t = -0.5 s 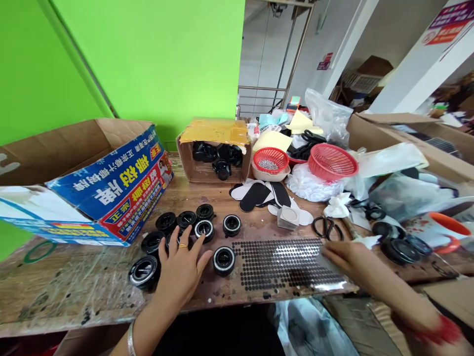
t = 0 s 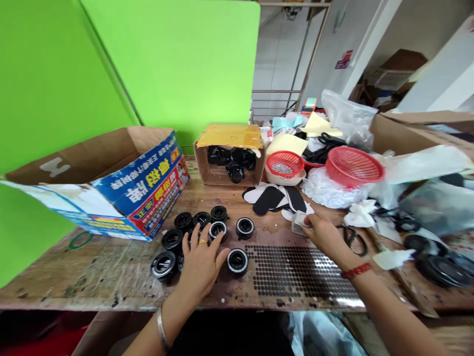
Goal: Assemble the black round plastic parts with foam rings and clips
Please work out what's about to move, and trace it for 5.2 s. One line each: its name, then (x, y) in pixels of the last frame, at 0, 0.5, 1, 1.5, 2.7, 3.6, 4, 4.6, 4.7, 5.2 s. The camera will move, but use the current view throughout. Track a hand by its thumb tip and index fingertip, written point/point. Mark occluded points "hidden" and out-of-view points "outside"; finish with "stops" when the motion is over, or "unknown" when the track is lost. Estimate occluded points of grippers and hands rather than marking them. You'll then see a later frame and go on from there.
thin white ring: hidden (270, 213) (217, 212) stops
small translucent paper square: hidden hidden hidden hidden hidden hidden hidden (290, 218) (300, 222) (366, 307)
left hand: (221, 247)/(222, 234) (212, 238)/(208, 225) (218, 225)/(212, 216) (220, 225)/(213, 216) (194, 264)/(194, 249) (192, 234)/(192, 224) (196, 230)/(195, 223) (190, 249)/(189, 235) (193, 257)/(195, 244) (204, 263)/(208, 253)
right hand: (303, 226)/(305, 227) (276, 211)/(276, 211) (221, 205)/(219, 208) (222, 207)/(223, 209) (315, 241)/(317, 244) (205, 210)/(205, 211) (209, 215)/(205, 220) (281, 220)/(280, 214) (296, 224)/(296, 217) (357, 281)/(364, 292)

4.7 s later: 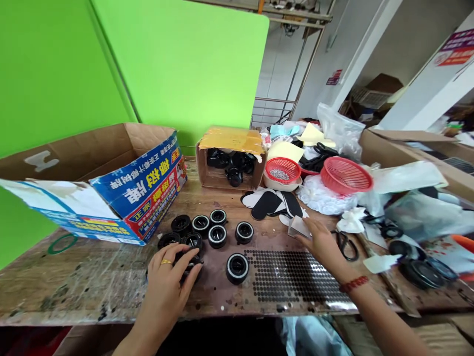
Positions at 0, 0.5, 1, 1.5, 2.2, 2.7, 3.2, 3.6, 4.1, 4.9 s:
black round plastic part: (194, 270) (194, 270) (194, 270) (194, 270) (190, 271) (189, 268) (210, 278) (211, 279) stops
thin white ring: hidden hidden hidden (240, 236) (190, 267) (189, 266) (211, 276) (212, 277) stops
small translucent paper square: (298, 227) (363, 312) hidden hidden hidden hidden hidden hidden hidden hidden
small translucent paper square: hidden hidden hidden hidden hidden hidden (305, 228) (301, 227) outside hidden
left hand: (195, 263)/(197, 249) (207, 270)/(211, 259) (183, 269)/(184, 256) (168, 285)/(171, 273) (176, 296)/(179, 272) (183, 278)/(187, 256) (208, 283)/(208, 262) (209, 286)/(208, 264) (214, 291)/(209, 267) (190, 255)/(186, 233)
right hand: (296, 230)/(295, 223) (355, 287)/(360, 297) (298, 232)/(301, 233) (246, 238)/(245, 236) (202, 261)/(194, 268) (262, 234)/(258, 231) (321, 240)/(314, 241) (310, 238)/(301, 226) (368, 301)/(370, 309) (298, 226)/(301, 227)

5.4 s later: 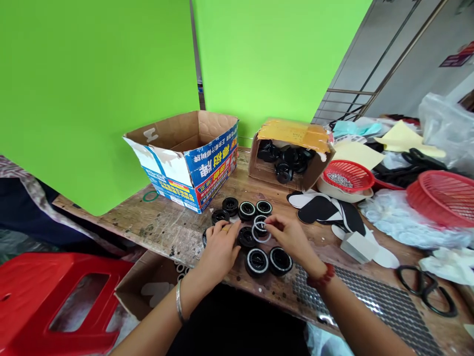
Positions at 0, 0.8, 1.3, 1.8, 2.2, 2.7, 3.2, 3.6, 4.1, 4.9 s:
thin white ring: (261, 231) (248, 237) stops
small translucent paper square: hidden hidden (366, 244) (406, 285) hidden hidden hidden hidden hidden hidden
small translucent paper square: hidden hidden hidden hidden hidden hidden hidden hidden (360, 243) (433, 331)
left hand: (234, 244)/(240, 222) (230, 247)/(241, 236) (230, 247)/(238, 235) (245, 252)/(250, 241) (249, 256)/(255, 246) (215, 237)/(218, 227) (221, 215)/(220, 208) (226, 211)/(225, 206) (227, 216)/(224, 205) (241, 218)/(237, 208)
right hand: (265, 225)/(264, 227) (258, 232)/(253, 237) (306, 234)/(299, 232) (414, 288)/(397, 284) (396, 286)/(398, 291) (356, 244)/(362, 248) (239, 196)/(235, 201) (236, 197)/(235, 203) (268, 204)/(259, 199) (425, 320)/(424, 333)

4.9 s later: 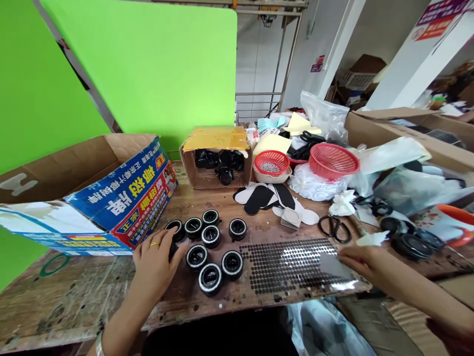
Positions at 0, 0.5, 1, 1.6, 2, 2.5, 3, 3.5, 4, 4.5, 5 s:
thin white ring: hidden hidden (240, 225) (165, 249) stops
thin white ring: hidden hidden hidden hidden hidden hidden hidden hidden (229, 233) (152, 277) (153, 279)
small translucent paper square: hidden hidden hidden hidden (277, 226) (286, 220) (356, 301) hidden hidden hidden hidden
left hand: (181, 243)/(177, 233) (178, 281)/(184, 287) (140, 278)/(147, 269) (150, 268)/(154, 255) (153, 269)/(156, 256) (180, 287)/(180, 264) (198, 288)/(201, 269) (168, 291)/(170, 272) (137, 285)/(143, 276) (143, 277)/(146, 275) (147, 278)/(148, 274)
right hand: (334, 257)/(337, 266) (289, 224)/(292, 226) (242, 221)/(243, 220) (168, 240)/(167, 248) (174, 249)/(171, 255) (287, 222)/(285, 220) (350, 278)/(358, 289) (289, 224)/(291, 224) (236, 229)/(238, 228) (157, 265)/(152, 273) (170, 274)/(164, 283)

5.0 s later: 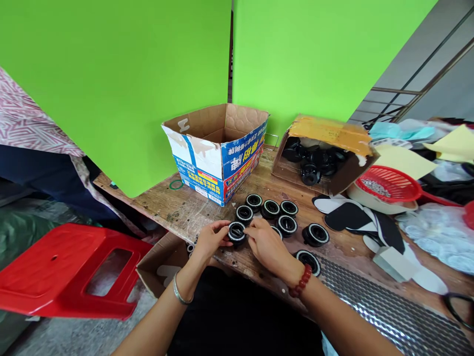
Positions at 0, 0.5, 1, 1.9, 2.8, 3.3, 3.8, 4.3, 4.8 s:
black round plastic part: (283, 263) (283, 263) (284, 263) (282, 260) (279, 260) (285, 261) (285, 262) (285, 261) (295, 269)
black oval foam strip: (346, 217) (346, 217) (346, 217) (346, 217) (346, 217) (348, 216) (347, 213) (345, 211) (302, 231)
left hand: (234, 227)/(233, 224) (233, 230)/(224, 220) (282, 273)/(278, 251) (285, 269)/(275, 245) (278, 271)/(275, 250) (284, 272)/(279, 253) (284, 275)/(280, 253) (281, 273)/(278, 253) (313, 256)/(304, 240)
right hand: (251, 235)/(243, 239) (302, 262)/(298, 268) (388, 306)/(380, 307) (363, 264)/(364, 249) (393, 238)/(400, 240) (351, 228)/(359, 221) (333, 222)/(343, 220) (338, 218)/(351, 216) (324, 243)/(325, 240)

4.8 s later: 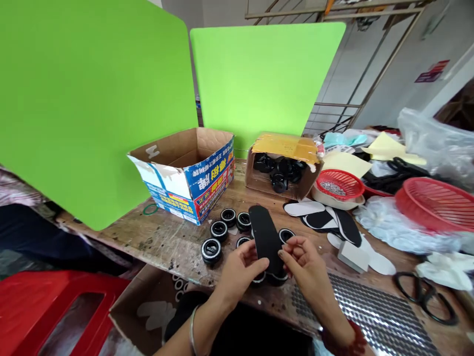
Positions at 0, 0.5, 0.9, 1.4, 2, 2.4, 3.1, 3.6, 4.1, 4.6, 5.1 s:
black oval foam strip: (265, 238) (259, 253) (264, 251) (264, 238) (266, 269) (256, 274) (258, 294) (270, 302) (315, 339) outside (263, 346)
black foam ring: hidden hidden (268, 267) (239, 284) (237, 304) (231, 289) (230, 296) (234, 300) (270, 343) (212, 324) outside
black foam ring: hidden hidden hidden hidden (273, 255) (276, 254) (241, 250) (251, 258) (280, 284) (226, 268) (227, 319)
left hand: (269, 261)/(265, 247) (266, 252)/(262, 267) (269, 249)/(261, 261) (273, 257)/(265, 260) (271, 273)/(265, 276) (268, 267)/(268, 252) (271, 272)/(267, 261) (286, 291)/(284, 269) (317, 335)/(309, 296) (254, 288)/(249, 273) outside/(246, 348)
right hand: (280, 247)/(284, 243) (270, 255)/(264, 256) (278, 267)/(272, 270) (261, 275)/(256, 262) (280, 247)/(278, 258) (287, 246)/(283, 256) (274, 258)/(267, 262) (281, 269)/(277, 279) (346, 325)/(336, 330) outside (280, 349)/outside

